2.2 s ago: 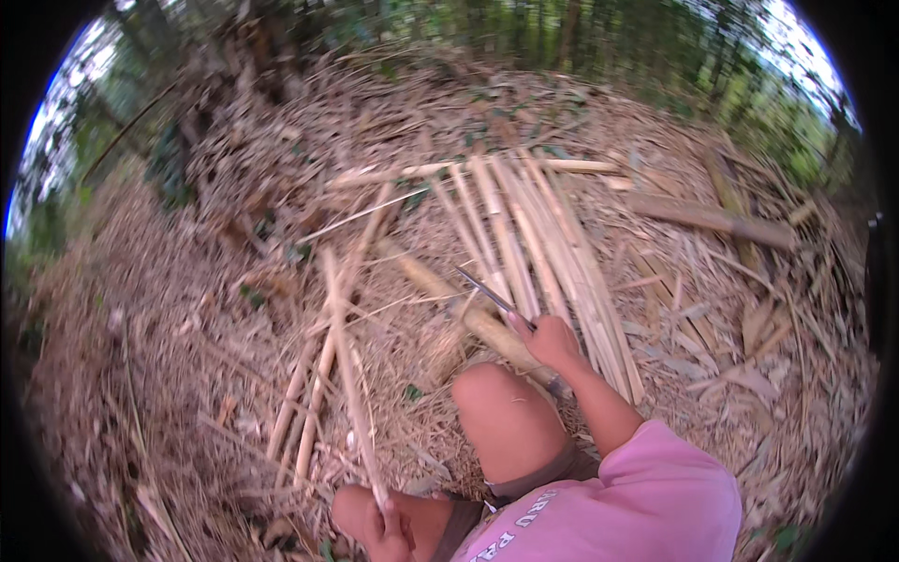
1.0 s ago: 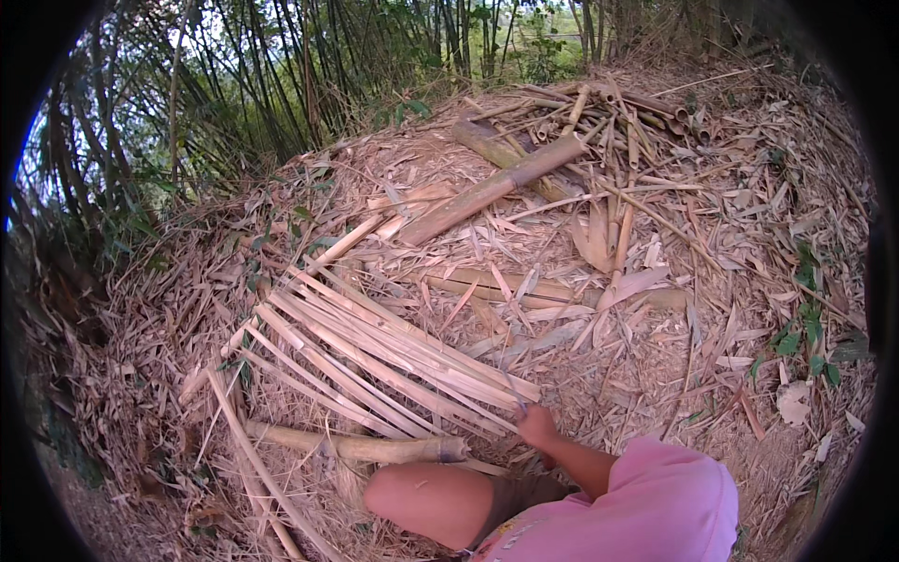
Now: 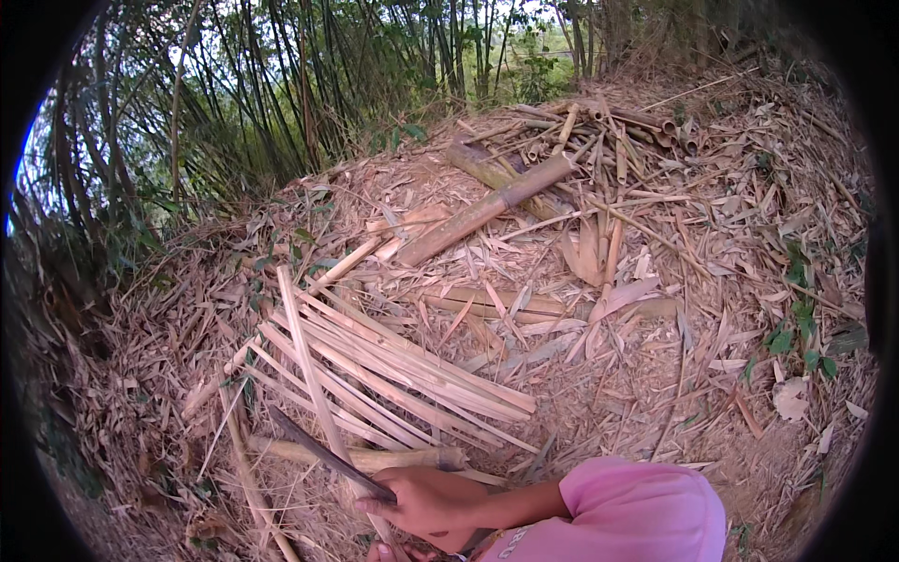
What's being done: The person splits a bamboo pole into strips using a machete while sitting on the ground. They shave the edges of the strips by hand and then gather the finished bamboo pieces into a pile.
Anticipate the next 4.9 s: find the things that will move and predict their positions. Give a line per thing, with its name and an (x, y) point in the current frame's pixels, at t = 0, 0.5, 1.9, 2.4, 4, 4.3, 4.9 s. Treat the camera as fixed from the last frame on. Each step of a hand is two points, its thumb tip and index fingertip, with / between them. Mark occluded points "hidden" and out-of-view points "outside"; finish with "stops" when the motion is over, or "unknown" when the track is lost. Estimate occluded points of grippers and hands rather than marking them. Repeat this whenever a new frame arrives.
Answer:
machete with reddish wooden handle: (351, 473) (355, 520) (374, 528) (393, 542) (343, 485) (339, 477) (292, 452)
long pale bamboo strip: (344, 457) (326, 467) (359, 518) (370, 503) (360, 542) (382, 559) outside
left hand: (402, 549)/(392, 538) (383, 551)/(388, 558) (388, 558)/outside (397, 542)/(419, 553) outside outside outside
right hand: (361, 502)/(380, 500) (370, 531)/(381, 511) (383, 532)/(399, 497) (400, 549)/(400, 501) (333, 478)/(352, 449) (324, 465)/(340, 438) (299, 453)/(338, 452)

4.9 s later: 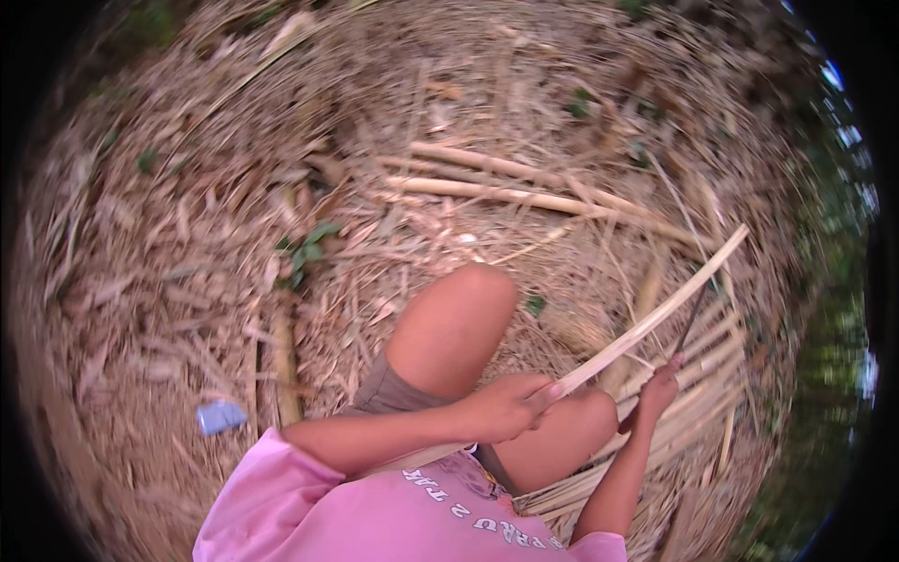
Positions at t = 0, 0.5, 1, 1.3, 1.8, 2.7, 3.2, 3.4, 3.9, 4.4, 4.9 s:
machete with reddish wooden handle: (681, 344) (686, 339) (692, 333) (696, 328) (548, 269) (581, 289) (560, 289) (579, 276) (631, 262) (592, 245) (650, 247)
long pale bamboo strip: (583, 374) (589, 368) (595, 363) (581, 311) (562, 256) (562, 295) (553, 308) (550, 301) (515, 325) (486, 323) (458, 344)
left hand: (561, 384)/(538, 414) (701, 292)/(696, 284) (673, 347)/(673, 347) (605, 294)/(608, 318) (537, 278)/(528, 296) (536, 320)/(525, 339) (526, 329)/(515, 348) (526, 325)/(514, 344) (474, 355)/(460, 373) (431, 365)/(423, 382) (403, 389)/(393, 406)
right hand: (678, 355)/(651, 385) (619, 318)/(620, 328) (672, 356)/(648, 379) (688, 342)/(663, 358) (539, 283)/(578, 298) (571, 309)/(601, 313) (568, 300)/(595, 314) (592, 293)/(603, 312) (607, 275)/(617, 288) (591, 268)/(603, 280) (645, 260)/(641, 276)

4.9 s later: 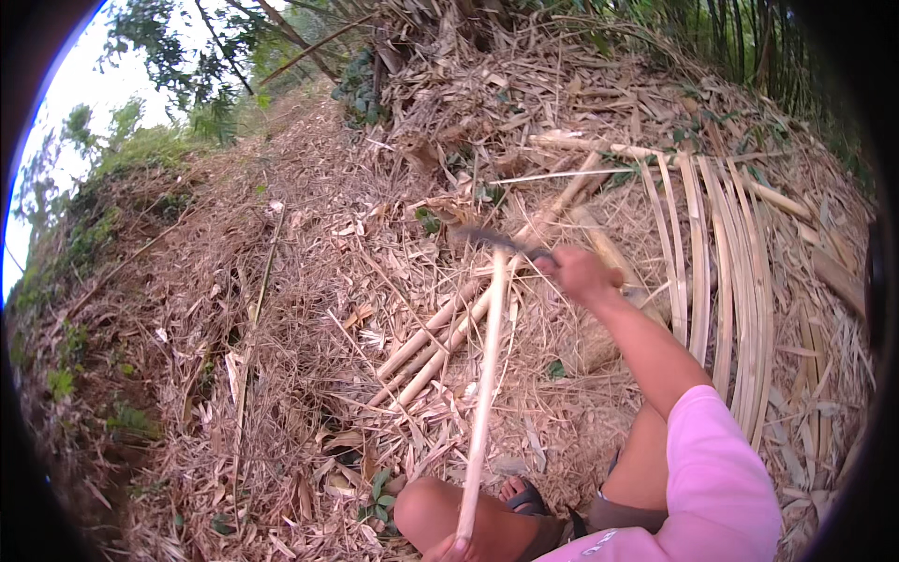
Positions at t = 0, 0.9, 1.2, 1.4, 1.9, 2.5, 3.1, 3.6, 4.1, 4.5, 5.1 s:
machete with reddish wooden handle: (531, 251) (508, 296) (536, 278) (519, 282) (477, 367) (490, 354) (516, 244) (505, 312) (482, 375) (478, 375) (497, 327)
long pale bamboo strip: (473, 478) (485, 363) (508, 364) (494, 369) (484, 362) (483, 369) (504, 378) (468, 367) (485, 352) (483, 353) (496, 360)
left hand: (464, 537)/(471, 552) (479, 370)/(502, 381) (498, 368)/(529, 375) (486, 370)/(514, 372) (487, 379)/(495, 391) (486, 375)/(499, 390) (503, 400)/(514, 382) (466, 371)/(485, 356) (494, 389)/(507, 407) (492, 390)/(504, 403) (498, 400)/(511, 414)
right hand: (537, 265)/(557, 271) (488, 331)/(494, 330) (508, 308)/(516, 311) (505, 306)/(510, 322) (480, 380)/(516, 352) (490, 371)/(525, 345) (520, 294)/(554, 297) (502, 336)/(527, 335) (485, 385)/(522, 358) (486, 362)/(525, 346) (501, 340)/(535, 328)

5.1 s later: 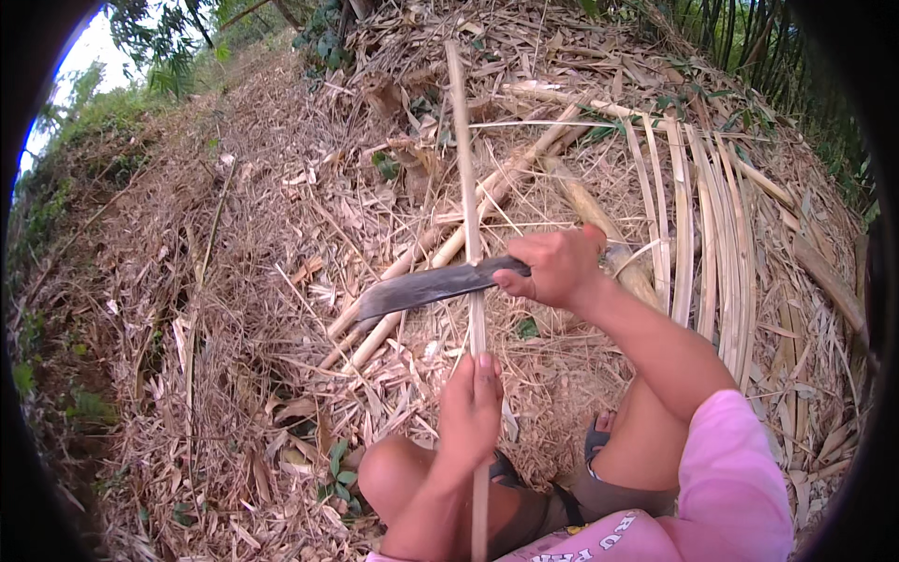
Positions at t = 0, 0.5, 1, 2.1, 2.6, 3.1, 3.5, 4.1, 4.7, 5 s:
machete with reddish wooden handle: (478, 275) (478, 266) (456, 329) (504, 223) (470, 269) (554, 191) (635, 193) (499, 215) (496, 260) (491, 276)
long pale bamboo strip: (476, 316) (475, 326) (459, 332) (476, 381) (464, 404) (467, 458) (420, 487) (462, 326) (478, 338) (485, 361)
left hand: (481, 365)/(495, 383) (479, 374)/(494, 395) (470, 382)/(480, 402) (477, 453)/(483, 466) (467, 492)/(474, 502) (463, 532)/(467, 538) (430, 546)/(442, 554) (459, 330)/(478, 339) (484, 384)/(498, 398) (489, 416)/(499, 432)
right hand: (486, 291)/(522, 279) (478, 317)/(516, 286) (470, 318)/(510, 285) (500, 241)/(530, 241) (496, 248)/(522, 237) (529, 206)/(551, 221) (620, 180)/(612, 210) (516, 226)/(542, 258) (497, 274)/(533, 261) (499, 284)/(532, 273)

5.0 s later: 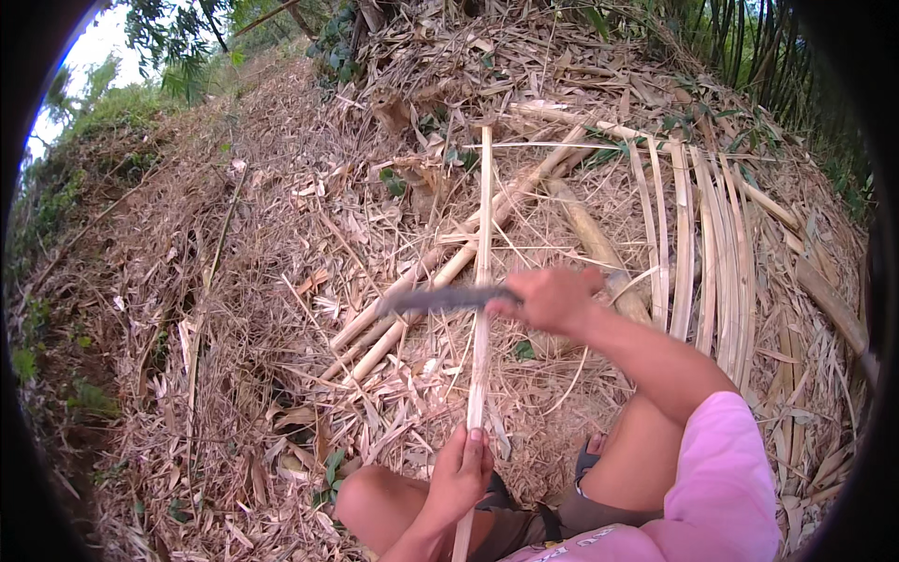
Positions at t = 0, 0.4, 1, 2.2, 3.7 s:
machete with reddish wooden handle: (489, 296) (490, 274) (463, 315) (470, 267) (480, 260)
long pale bamboo strip: (479, 379) (471, 405) (451, 411) (454, 454) (444, 478)
left hand: (479, 432)/(488, 447) (469, 473)/(477, 486) (447, 486)/(461, 498) (451, 522)/(463, 533) (444, 536)/(454, 553)
right hand: (495, 306)/(530, 294) (492, 293)/(526, 282) (475, 324)/(509, 301) (481, 281)/(508, 291) (497, 262)/(524, 265)

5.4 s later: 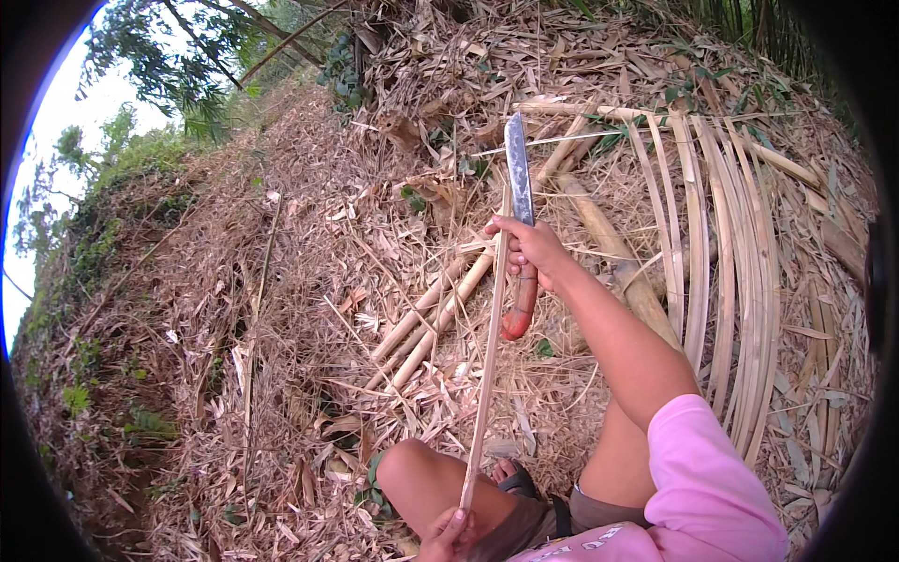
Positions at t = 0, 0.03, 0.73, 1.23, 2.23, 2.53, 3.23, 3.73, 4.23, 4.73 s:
machete with reddish wooden handle: (524, 218) (523, 218) (425, 386) (447, 293) (434, 388) (462, 301) (454, 301) (496, 238) (432, 300) (448, 319)
long pale bamboo strip: (478, 443) (477, 442) (421, 370) (436, 398) (439, 437) (437, 433) (447, 466) (447, 473) (434, 409) (446, 367)
left hand: (459, 509)/(470, 519) (460, 509)/(469, 519) (421, 410)/(442, 428) (430, 450)/(451, 472) (432, 485)/(450, 503) (430, 492)/(447, 512) (433, 520)/(446, 543) (423, 540)/outside (428, 448)/(447, 465) (448, 397)/(460, 406)
right hand: (498, 219)/(490, 234) (498, 218)/(490, 233) (428, 393)/(462, 356) (450, 317)/(486, 319) (443, 389)/(475, 354) (456, 320)/(499, 311) (460, 311)/(494, 309) (494, 246)/(517, 263) (445, 312)/(479, 331) (451, 357)/(486, 333)

